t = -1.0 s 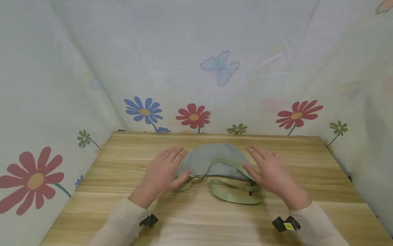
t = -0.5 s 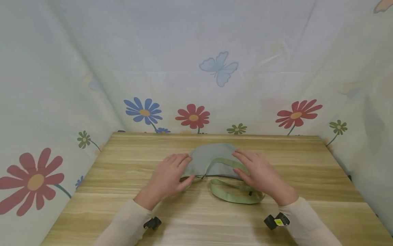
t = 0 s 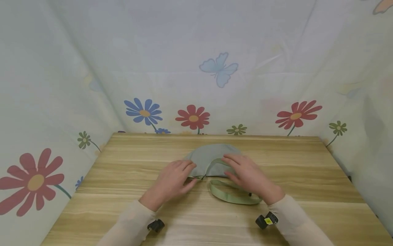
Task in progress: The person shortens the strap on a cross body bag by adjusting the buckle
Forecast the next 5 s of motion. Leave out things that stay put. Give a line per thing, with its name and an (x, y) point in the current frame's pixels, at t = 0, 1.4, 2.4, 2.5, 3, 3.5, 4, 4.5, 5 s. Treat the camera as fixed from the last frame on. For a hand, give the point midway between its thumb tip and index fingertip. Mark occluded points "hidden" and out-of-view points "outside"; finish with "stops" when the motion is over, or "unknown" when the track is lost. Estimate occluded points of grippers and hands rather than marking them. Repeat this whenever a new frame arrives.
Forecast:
grey-green cross body bag with strap: (217, 166) (217, 160) (218, 163) (218, 164) (220, 163) (222, 163) stops
left hand: (193, 171) (196, 177) (195, 167) (195, 166) (201, 170) (200, 170) (201, 171) (199, 169) (201, 171)
right hand: (219, 165) (203, 170) (207, 170) (208, 171) (209, 171) (208, 171) (205, 171) (210, 170) (206, 172)

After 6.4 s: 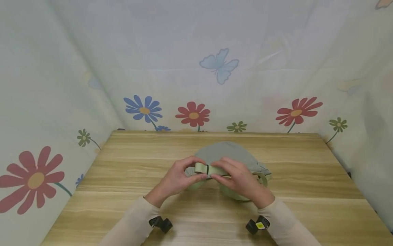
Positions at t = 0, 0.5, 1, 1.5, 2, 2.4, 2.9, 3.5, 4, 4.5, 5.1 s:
left hand: (203, 170) (199, 167) (200, 167) (201, 170) (205, 172) (206, 175) (206, 175) (206, 174) (200, 173) (192, 174) (180, 174)
right hand: (207, 170) (212, 169) (210, 169) (210, 169) (208, 169) (207, 172) (209, 171) (210, 173) (213, 172) (216, 172) (220, 170)

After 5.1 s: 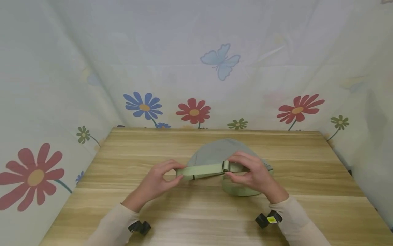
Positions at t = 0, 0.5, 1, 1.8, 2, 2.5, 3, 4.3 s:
left hand: (180, 172) (179, 171) (207, 170) (203, 168) (204, 168) (206, 170) (207, 170) (203, 168)

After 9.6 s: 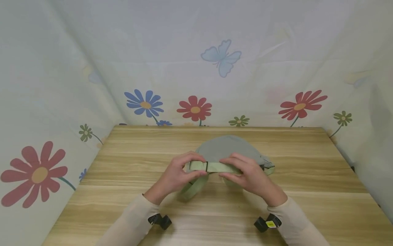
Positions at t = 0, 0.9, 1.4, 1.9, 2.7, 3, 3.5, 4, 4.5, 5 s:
left hand: (202, 167) (207, 171) (203, 169) (204, 171) (208, 173) (209, 175) (207, 177) (200, 176) (190, 176) (181, 178)

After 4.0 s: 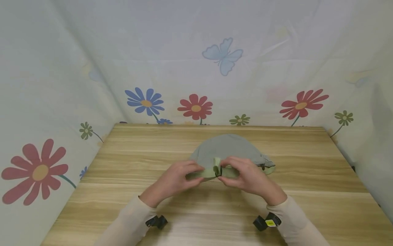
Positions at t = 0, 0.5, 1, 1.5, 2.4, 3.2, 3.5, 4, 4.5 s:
left hand: (200, 174) (190, 175) (182, 176) (171, 175) (212, 170) (207, 168) (207, 168) (209, 169) (203, 168)
right hand: (215, 172) (219, 171) (221, 172) (225, 167) (213, 169) (217, 169) (215, 169) (212, 170) (216, 168)

